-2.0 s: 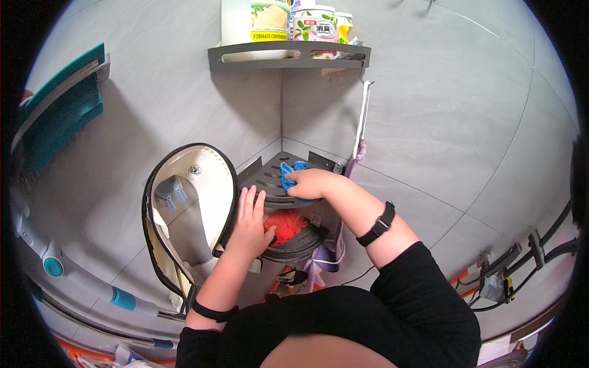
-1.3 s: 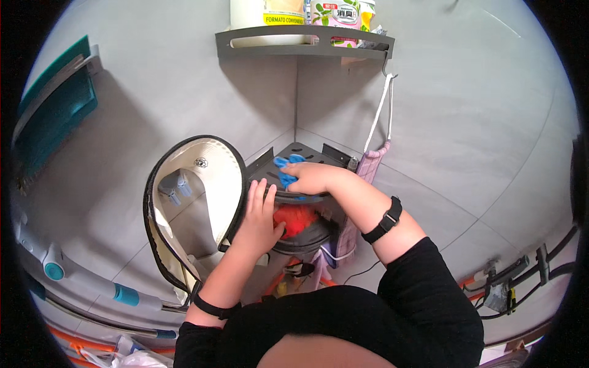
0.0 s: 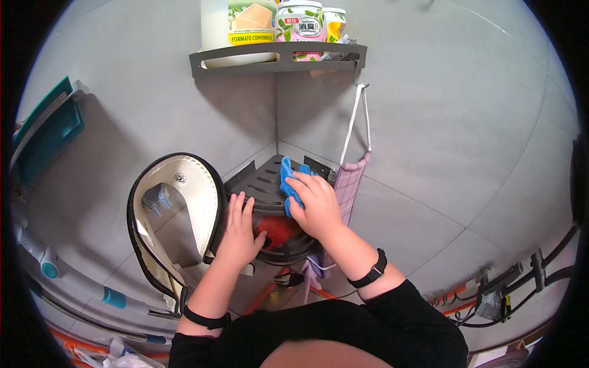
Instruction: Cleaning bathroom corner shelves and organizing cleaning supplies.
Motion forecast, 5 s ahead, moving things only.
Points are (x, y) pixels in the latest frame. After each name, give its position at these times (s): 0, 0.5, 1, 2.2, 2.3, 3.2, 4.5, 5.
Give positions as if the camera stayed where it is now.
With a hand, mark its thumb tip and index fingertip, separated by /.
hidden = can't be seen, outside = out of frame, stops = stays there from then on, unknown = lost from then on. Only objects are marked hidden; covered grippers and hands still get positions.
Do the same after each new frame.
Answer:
blue cleaning cloth: (292, 181) (285, 189) (330, 196) (358, 255) (358, 254) outside hidden hidden
large detergent bottle with green cap: (238, 20) (238, 20) (238, 20) outside outside outside (224, 4) outside
left hand: (262, 233)/(250, 199) (265, 230)/(248, 196) (281, 210)/(258, 144) (240, 3)/(207, 6) (238, 4)/(204, 4) (252, 6)/(216, 7) (147, 48)/(201, 21) (118, 43)/(182, 8)
right hand: (292, 200)/(291, 180) (286, 215)/(279, 198) (321, 213)/(334, 191) (358, 274)/(364, 258) (359, 273)/(363, 257) outside outside outside

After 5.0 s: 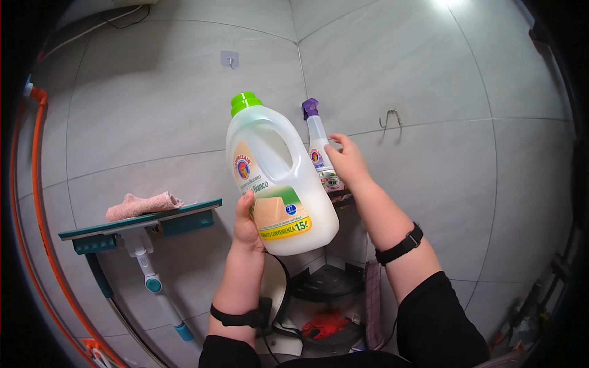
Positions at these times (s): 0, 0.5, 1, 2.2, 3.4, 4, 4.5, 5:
large detergent bottle with green cap: (279, 177) (280, 177) (276, 179) (335, 243) hidden hidden hidden hidden
pink air freshener jar: (332, 184) (324, 177) (319, 171) (403, 246) hidden hidden hidden hidden
left hand: (248, 193)/(272, 180) (258, 190)/(273, 179) (257, 192)/(269, 183) (310, 268)/(323, 245) unknown
right hand: (322, 148)/(328, 139) (315, 187)/(336, 166) (312, 180)/(326, 157) (415, 243)/(425, 201) unknown

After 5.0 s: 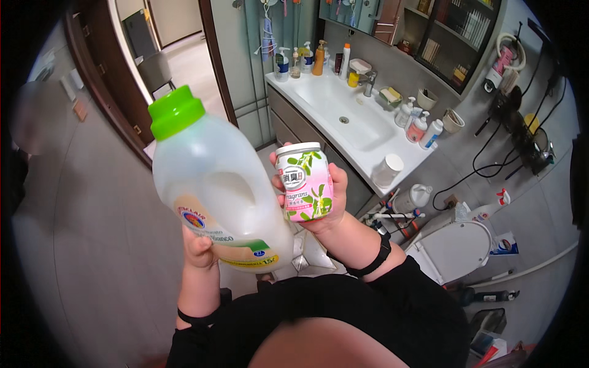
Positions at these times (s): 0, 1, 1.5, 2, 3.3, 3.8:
blue cleaning cloth: hidden hidden hidden (320, 62) (322, 89) (322, 94)
large detergent bottle with green cap: (224, 186) (272, 53) (303, 45) (328, 53) (334, 85) (335, 92)
pink air freshener jar: (305, 182) (315, 88) (332, 86) (337, 73) (341, 107) (345, 106)
left hand: (205, 237)/(206, 191) (252, 80)/(257, 75) (292, 67)/(294, 63) (318, 75)/(324, 69) (323, 104)/(326, 97) (323, 110)/(326, 102)
right hand: (336, 161)/(287, 145) (325, 84)/(317, 84) (338, 84)/(335, 89) (343, 72)/(341, 79) (341, 105)/(347, 112) (342, 105)/(351, 112)

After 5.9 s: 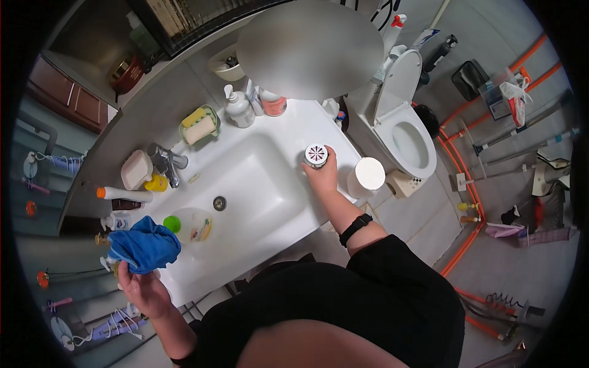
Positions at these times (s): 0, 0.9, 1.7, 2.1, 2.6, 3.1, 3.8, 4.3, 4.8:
blue cleaning cloth: (144, 246) (174, 259) (407, 310) (486, 311) (508, 251) (535, 208) (571, 206) hidden hidden
left hand: (132, 286)/(121, 256) (151, 295)/(149, 262) (372, 331)/(397, 298) (477, 316)/(485, 304) (505, 253)/(512, 230) (535, 210)/(534, 210) (571, 211)/(572, 208) unknown
right hand: (305, 165)/(325, 148) (308, 201)/(332, 179) (453, 318)/(455, 310) (474, 323)/(487, 312) (511, 253)/(512, 245) (535, 213)/(537, 209) unknown

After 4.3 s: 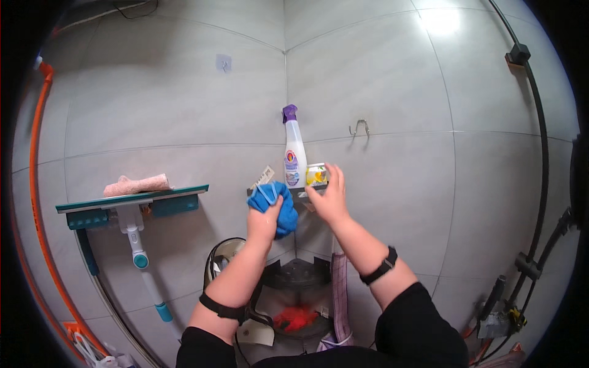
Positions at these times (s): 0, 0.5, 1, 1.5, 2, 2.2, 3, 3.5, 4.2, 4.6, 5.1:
blue cleaning cloth: (275, 204) (272, 172) (272, 165) (276, 165) (283, 164) (280, 165) (269, 159) (267, 158) (291, 159) (362, 206) (427, 332)
yellow air freshener jar: (318, 177) (312, 175) (311, 175) (312, 163) (295, 154) (289, 153) hidden hidden (289, 136) (374, 180) (442, 307)
spray bottle with purple trigger: (294, 153) (294, 153) (294, 153) (294, 153) (294, 153) (294, 153) (294, 147) (294, 143) (340, 138) (422, 202) (492, 304)
left hand: (279, 197)/(274, 196) (279, 165)/(278, 164) (276, 156)/(276, 159) (283, 158)/(283, 161) (277, 149)/(289, 150) (278, 150)/(289, 152) (273, 151)/(271, 153) (270, 150)/(265, 151) (296, 152)/(295, 145) (373, 201)/(373, 188) (438, 338)/(439, 310)
right hand: (309, 188)/(329, 165) (304, 179)/(322, 155) (304, 179)/(322, 158) (304, 170)/(318, 151) (294, 147)/(297, 134) (290, 143)/(286, 138) (289, 165)/(301, 158) (290, 159)/(300, 154) (341, 135)/(339, 135) (430, 195)/(423, 189) (493, 318)/(497, 299)

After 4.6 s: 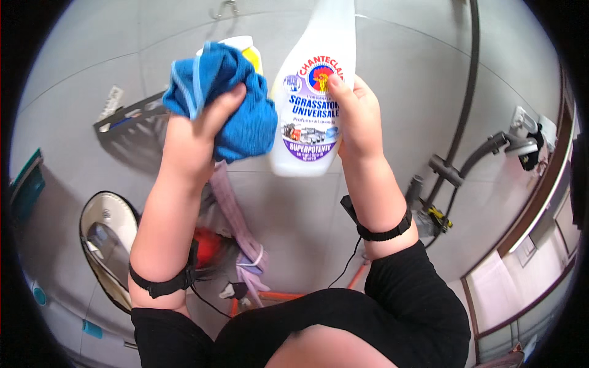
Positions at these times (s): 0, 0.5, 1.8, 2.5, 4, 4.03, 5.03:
blue cleaning cloth: (223, 99) (351, 247) (479, 329) (504, 327) hidden hidden hidden
yellow air freshener jar: (239, 58) (361, 214) (495, 328) (514, 327) hidden hidden hidden
spray bottle with purple trigger: (315, 87) (420, 210) (489, 356) (508, 350) hidden hidden hidden
left hand: (239, 88)/(238, 70) (367, 252)/(356, 218) (479, 341)/(494, 326) (502, 334)/(510, 326) unknown
right hand: (332, 77)/(318, 70) (428, 230)/(426, 207) (490, 362)/(495, 356) (510, 352)/(512, 350) unknown

